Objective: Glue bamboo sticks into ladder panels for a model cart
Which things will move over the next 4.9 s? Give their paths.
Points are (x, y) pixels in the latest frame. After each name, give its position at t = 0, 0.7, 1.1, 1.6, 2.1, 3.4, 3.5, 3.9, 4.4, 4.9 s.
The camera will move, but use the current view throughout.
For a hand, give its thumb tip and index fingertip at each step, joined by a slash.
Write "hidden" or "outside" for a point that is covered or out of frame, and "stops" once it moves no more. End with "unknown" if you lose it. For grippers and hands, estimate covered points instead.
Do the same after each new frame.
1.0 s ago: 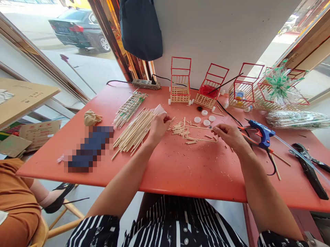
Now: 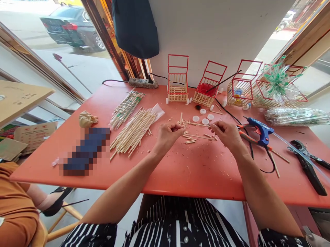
bamboo ladder frame: (197, 130) (195, 131) (194, 131) (200, 125) (203, 122) (195, 130) (195, 130) (195, 131) (196, 129) (203, 122)
short bamboo stick: (184, 128) (183, 129) (182, 129) (175, 123) hidden hidden hidden hidden hidden hidden
left hand: (186, 129)/(183, 132) (184, 130)/(182, 135) (182, 131)/(181, 134) (177, 123)/(175, 127) (170, 126)/(173, 126) (187, 128)/(183, 133) (186, 128)/(183, 133) (185, 127)/(182, 133) (185, 127)/(182, 132) (186, 139)/(185, 143)
right hand: (209, 124)/(210, 130) (207, 125)/(207, 130) (207, 126)/(206, 131) (215, 121)/(214, 127) (218, 119)/(217, 124) (208, 124)/(208, 130) (208, 125)/(208, 130) (208, 125)/(207, 130) (211, 122)/(211, 128) (220, 119)/(218, 125)

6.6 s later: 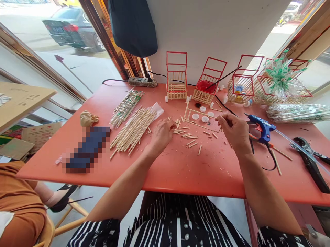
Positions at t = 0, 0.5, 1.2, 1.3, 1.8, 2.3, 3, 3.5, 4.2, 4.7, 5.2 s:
bamboo ladder frame: (203, 120) (203, 121) (195, 129) (195, 129) (186, 112) (176, 103) (184, 118) stops
short bamboo stick: hidden hidden hidden hidden hidden hidden (189, 120) (181, 121) stops
left hand: (171, 129)/(176, 130) (170, 128)/(173, 128) (181, 123)/(177, 125) (183, 124)/(176, 127) (171, 115)/(166, 117) (159, 106)/(157, 110) (173, 116)/(171, 120) (175, 116)/(173, 120) (175, 118)/(174, 121) stops
right hand: (218, 117)/(218, 123) (218, 117)/(217, 122) (208, 123)/(209, 129) (208, 124)/(209, 130) (214, 116)/(210, 115) (187, 125)/(184, 129) (189, 120)/(190, 121) (183, 119)/(182, 121) stops

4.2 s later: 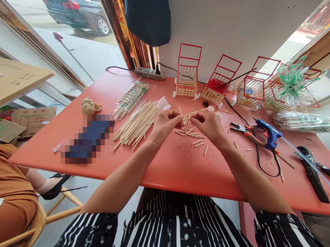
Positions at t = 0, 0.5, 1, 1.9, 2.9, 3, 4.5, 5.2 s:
bamboo ladder frame: (193, 117) (193, 118) (194, 118) (195, 125) (200, 127) (198, 126) stops
blue hot glue gun: (270, 132) (270, 132) (270, 132) (270, 132) (270, 132) (270, 132) hidden (224, 122)
short bamboo stick: (189, 120) (189, 121) (190, 121) hidden (199, 122) (195, 125) (192, 120) (191, 118)
left hand: (185, 116)/(183, 119) (185, 116)/(183, 119) (186, 117)/(183, 120) (186, 122)/(180, 126) (204, 133)/(194, 127) (203, 131)/(194, 127) (197, 123)/(191, 121) (194, 121)/(191, 121)
right hand: (192, 119)/(190, 120) (192, 120)/(189, 121) (192, 120)/(190, 122) (209, 124)/(209, 126) (205, 123)/(203, 123) (237, 116)/(234, 119) unknown

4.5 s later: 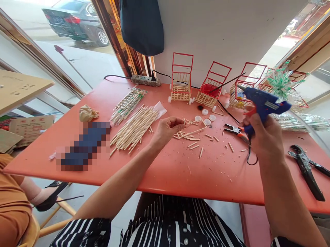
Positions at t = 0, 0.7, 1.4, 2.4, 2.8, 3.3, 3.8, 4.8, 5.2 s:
blue hot glue gun: hidden (216, 124) (214, 125) (214, 125) (214, 125) (215, 124) (217, 124) (209, 127) (210, 127)
short bamboo stick: (185, 123) (185, 121) (184, 122) (183, 122) (183, 122) (184, 122) (184, 123) (178, 119) (179, 119)
left hand: (190, 125)/(185, 124) (187, 124)/(185, 124) (189, 123)/(185, 125) (189, 123)/(185, 124) (187, 122)/(186, 123) (185, 123)/(187, 124) (188, 124)/(184, 123) (179, 118)/(177, 119) (181, 119)/(179, 119)

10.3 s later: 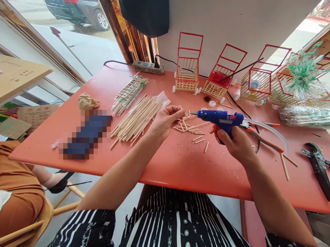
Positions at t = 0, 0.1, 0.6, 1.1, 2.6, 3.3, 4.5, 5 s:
bamboo ladder frame: (195, 122) (195, 122) (195, 122) (195, 122) (198, 130) (197, 121) (198, 123) (201, 121)
blue hot glue gun: (222, 119) (244, 110) (277, 126) (273, 129) (279, 132) stops
short bamboo stick: (184, 111) (182, 110) (187, 114) (191, 117) (197, 131) hidden hidden hidden
short bamboo stick: hidden hidden hidden hidden hidden (176, 113) (180, 112) (192, 119)
left hand: (189, 108)/(180, 112) (189, 109)/(181, 112) (194, 114)/(186, 115) (198, 120)/(188, 120) (204, 136)/(193, 135) (176, 117)/(176, 119) (187, 113)/(180, 114) (197, 121)/(189, 119)
right hand: (217, 128)/(215, 132) (237, 119)/(232, 123) (272, 122)/(269, 132) (276, 130)/(274, 143) (197, 133)/(199, 137) (210, 122)/(214, 127) (211, 122)/(213, 125) (207, 123)/(207, 126)

